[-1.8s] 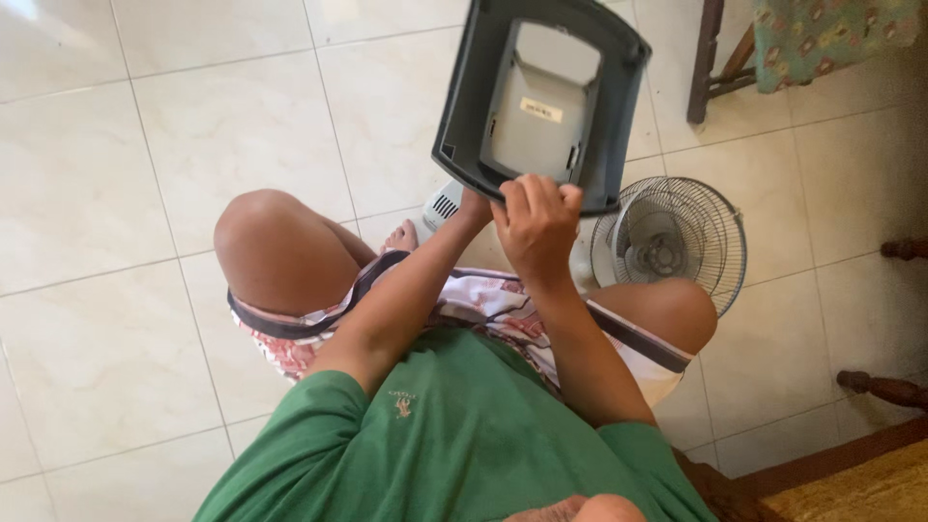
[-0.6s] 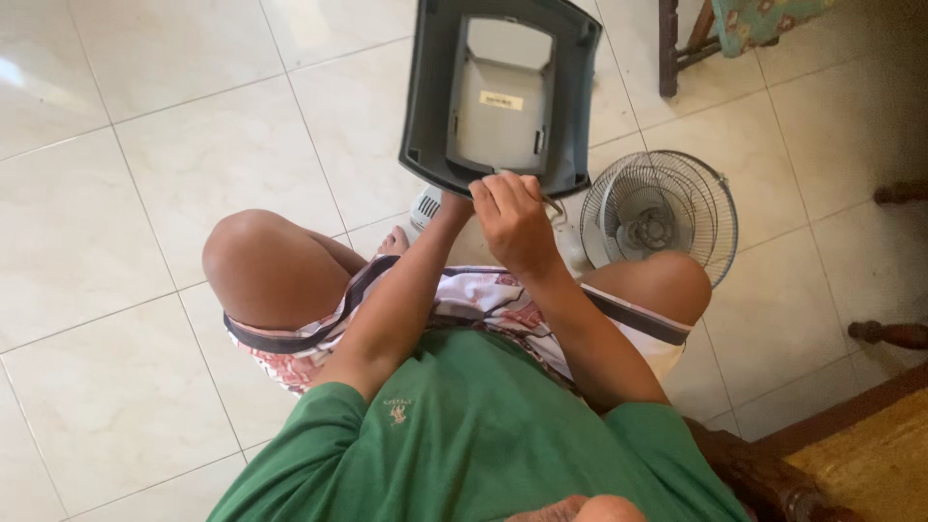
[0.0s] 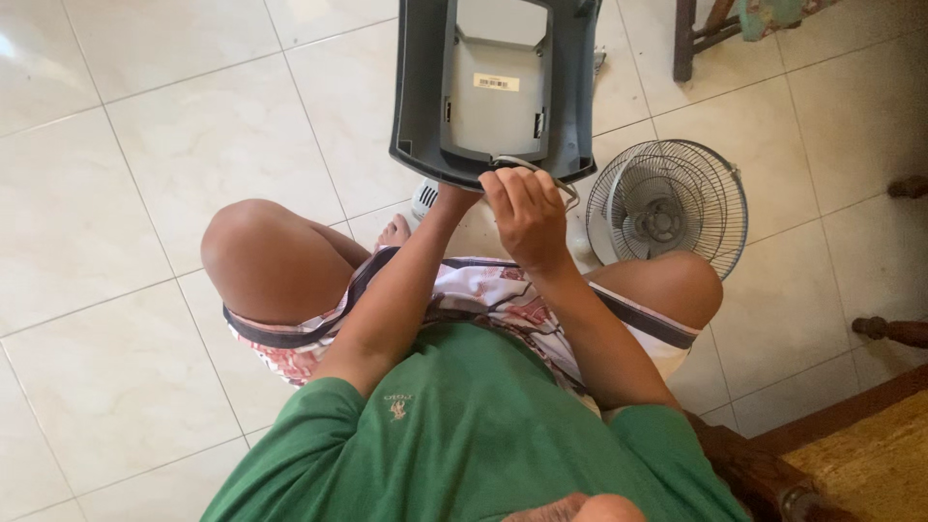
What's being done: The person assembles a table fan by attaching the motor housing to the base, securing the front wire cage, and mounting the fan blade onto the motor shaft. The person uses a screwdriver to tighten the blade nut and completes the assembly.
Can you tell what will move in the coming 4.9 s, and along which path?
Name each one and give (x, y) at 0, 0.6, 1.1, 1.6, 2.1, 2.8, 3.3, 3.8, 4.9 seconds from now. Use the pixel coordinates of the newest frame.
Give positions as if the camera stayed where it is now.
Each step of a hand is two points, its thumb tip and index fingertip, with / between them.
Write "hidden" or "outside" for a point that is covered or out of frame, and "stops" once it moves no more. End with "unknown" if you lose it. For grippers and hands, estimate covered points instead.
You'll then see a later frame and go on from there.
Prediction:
table fan body with dark base and grey motor: (496, 84) (500, 76) (507, 79) (507, 76) (510, 73) (503, 70) (504, 69) (516, 66) (481, 78)
left hand: (495, 161)/(493, 152) (500, 152)/(496, 147) (509, 157)/(499, 145) (506, 153)/(497, 144) (509, 154)/(501, 146) (503, 156)/(499, 149) (504, 160)/(499, 154) (482, 162)/(480, 143) (471, 145)/(472, 102)
right hand: (490, 188)/(487, 169) (506, 167)/(516, 163) (512, 167)/(516, 173) (504, 166)/(510, 169) (516, 159)/(521, 170) (481, 160)/(479, 153) (482, 166)/(482, 165) (486, 159)/(486, 152) (560, 106)/(580, 68)

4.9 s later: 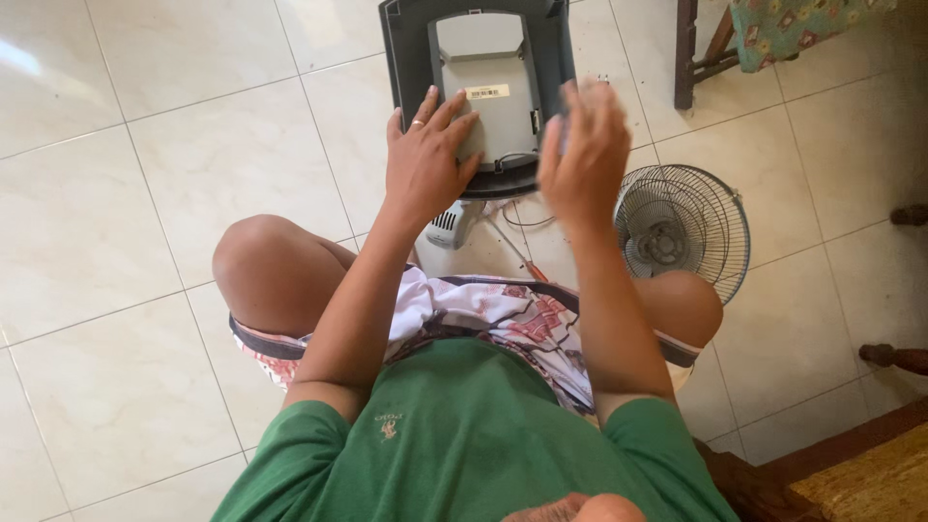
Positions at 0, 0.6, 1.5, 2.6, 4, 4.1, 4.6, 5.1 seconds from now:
table fan body with dark base and grey motor: (481, 94) (496, 98) (502, 93) (511, 87) (510, 138) (506, 157) (501, 183) (499, 195)
left hand: (474, 156)/(474, 116) (494, 177)/(466, 101) (485, 157)/(418, 70) (497, 130)/(471, 63) (447, 102)/(436, 102) (446, 97)/(440, 105) (434, 90)/(429, 111) (443, 105)/(434, 125)
right hand: (556, 118)/(574, 83) (564, 116)/(590, 85) (545, 124)/(596, 89) (525, 128)/(550, 76) (598, 80)/(592, 85) (599, 76)/(592, 77) (605, 88)/(586, 96) (530, 149)/(506, 160)

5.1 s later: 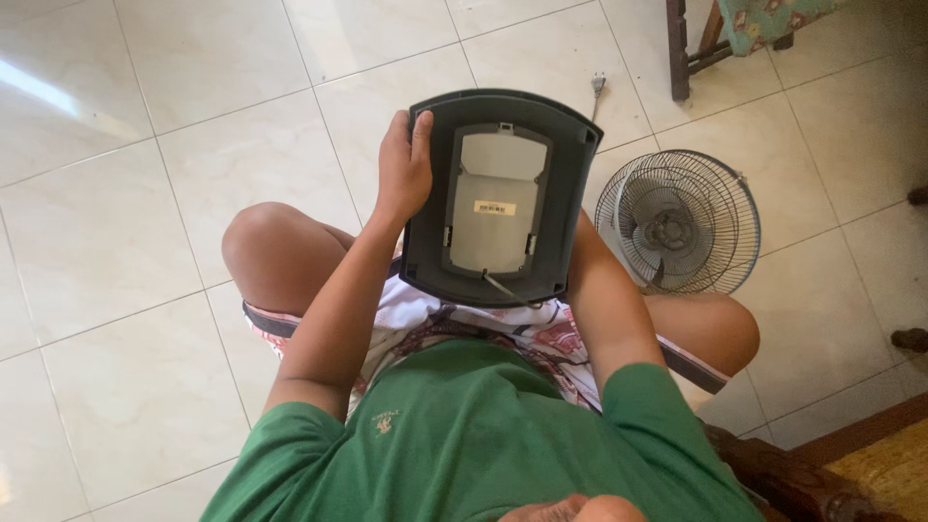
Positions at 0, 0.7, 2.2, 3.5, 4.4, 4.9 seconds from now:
table fan body with dark base and grey motor: (496, 199) (509, 163) (416, 164) (407, 132) (430, 140) (425, 134)
pinkish cloth rag: hidden (485, 147) (485, 147) (503, 124) (518, 119) (518, 119)
left hand: (426, 113)/(421, 133) (430, 213)/(454, 189) (441, 150)/(419, 113) (423, 166)/(420, 152) (451, 153)/(435, 122) (442, 151)/(424, 122)
right hand: (528, 151)/(506, 164) (509, 106)/(509, 108) (405, 141)/(413, 115) (520, 154)/(518, 156) (476, 120)/(475, 122) (476, 103)/(469, 106)

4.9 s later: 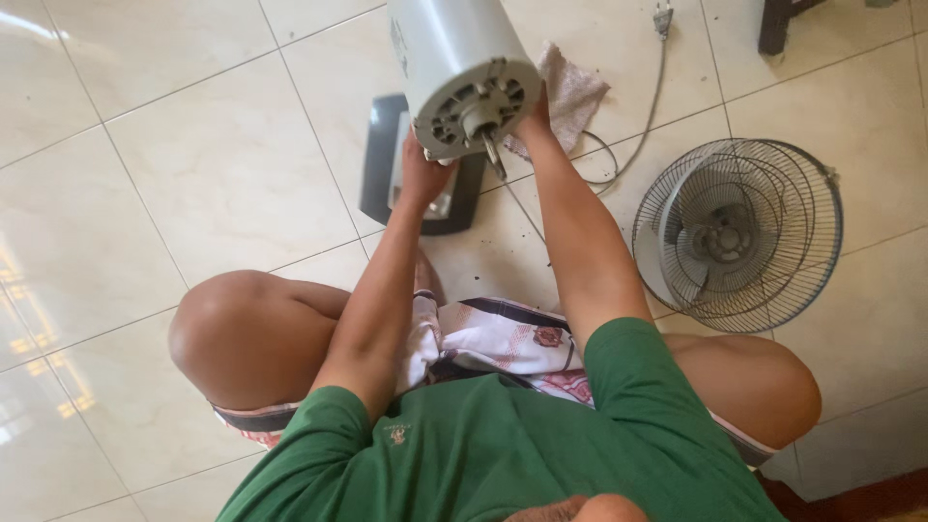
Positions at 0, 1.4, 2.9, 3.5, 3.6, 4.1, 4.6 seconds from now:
table fan body with dark base and grey motor: (441, 145) (437, 173) stops
wire fan cage with grey rim: (738, 235) (738, 235) (721, 216) (813, 207) (801, 184) (718, 170) (652, 222)
left hand: (464, 146)/(443, 113) (457, 151)/(429, 134) (570, 215)/(565, 205) (619, 281)/(640, 224) (631, 287)/(655, 216) (632, 274)/(632, 191) (567, 220)/(592, 179)
right hand: (509, 73)/(500, 76) (601, 190)/(605, 192) (654, 236)/(656, 239) (738, 212)/(735, 206) (748, 212)/(741, 201) (706, 195)/(699, 180) (684, 167)/(689, 144)

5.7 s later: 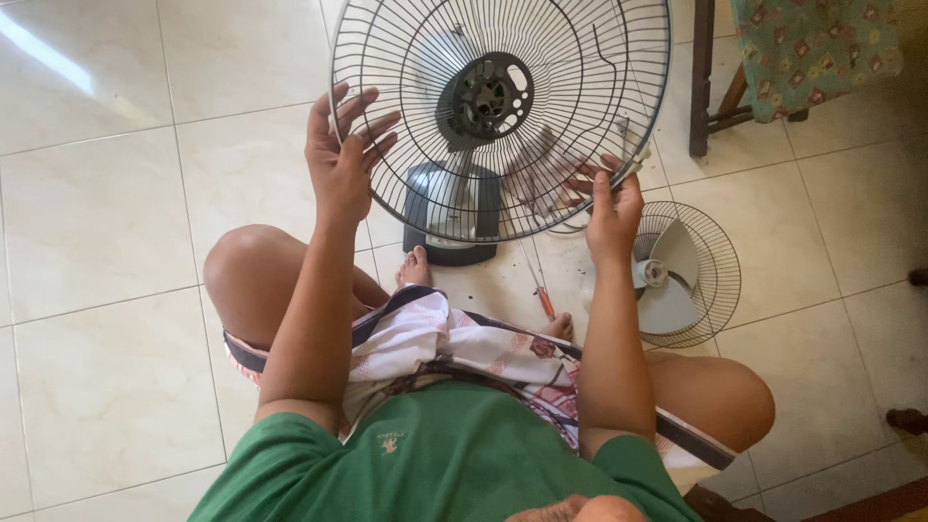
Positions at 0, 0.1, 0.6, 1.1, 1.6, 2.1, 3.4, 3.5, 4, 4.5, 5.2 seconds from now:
wire fan cage with grey rim: (497, 96) (500, 96) (511, 123) (497, 137) (491, 136) (481, 118) (476, 116) (476, 115) (480, 116) (472, 115) (479, 106)
left hand: (362, 135)/(344, 86) (366, 135)/(350, 87) (389, 138)/(385, 117) (485, 121)/(466, 42) (421, 50)/(415, 54) (395, 42)/(390, 47) (402, 13)/(388, 15) (408, 11)/(396, 13) outside/(396, 14) (412, 13)/(403, 3) (450, 135)/(450, 113)
right hand: (601, 173)/(602, 157) (605, 175)/(606, 160) (644, 152)/(638, 143) (632, 98)/(633, 88) (597, 56)/(617, 35) (609, 86)/(601, 82) (599, 90)/(591, 84) (598, 93)/(593, 87) (595, 96)/(589, 89) (589, 97)/(586, 90) (493, 135)/(525, 103)

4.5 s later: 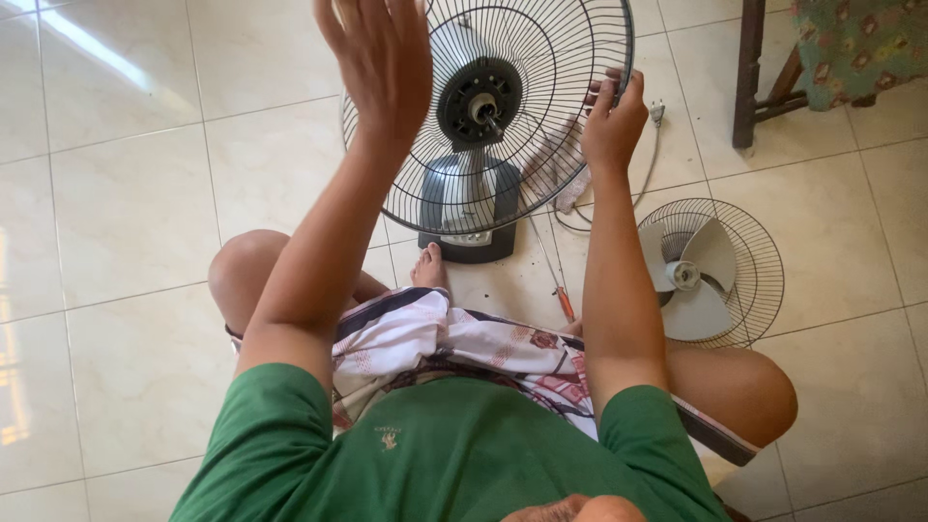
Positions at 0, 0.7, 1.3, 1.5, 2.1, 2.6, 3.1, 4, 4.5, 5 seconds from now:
wire fan cage with grey rim: (484, 104) (487, 94) (486, 96) (486, 98) (491, 100) (493, 100) (452, 94) (462, 97) (461, 97) (483, 105)
grey three-wing fan blade: (684, 274) (684, 274) (684, 274) (684, 274) (684, 274) (684, 274) (684, 274) (680, 244) (691, 243) (687, 278)
left hand: (410, 1)/outside (459, 126)/(457, 103) (454, 127)/(467, 83) (463, 123)/(470, 86) (474, 119)/(479, 77) (475, 115)/(480, 76) (458, 105)/(464, 92) (455, 127)/(466, 103) (457, 129)/(472, 102) (472, 127)/(473, 103)
right hand: (607, 80)/(605, 72) (502, 124)/(536, 89) (476, 114)/(489, 87) (479, 119)/(488, 94) (483, 119)/(491, 94) (489, 121)/(495, 96) (617, 176)/(615, 180) (665, 246)/(687, 235) (675, 244)/(709, 242) (732, 193)/(745, 182)

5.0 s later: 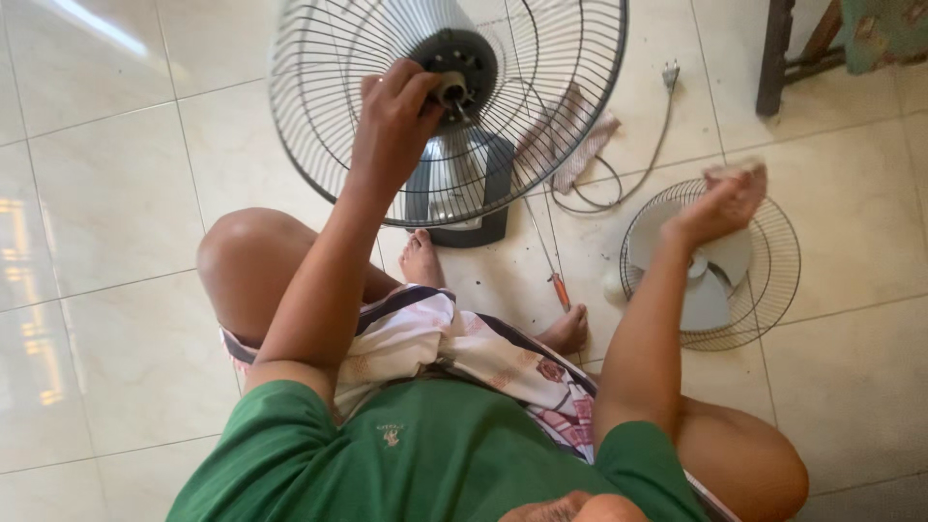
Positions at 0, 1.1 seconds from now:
white plastic lock nut: (734, 171) (485, 110)
right hand: (738, 176)/(753, 162) (472, 126)/(496, 88)

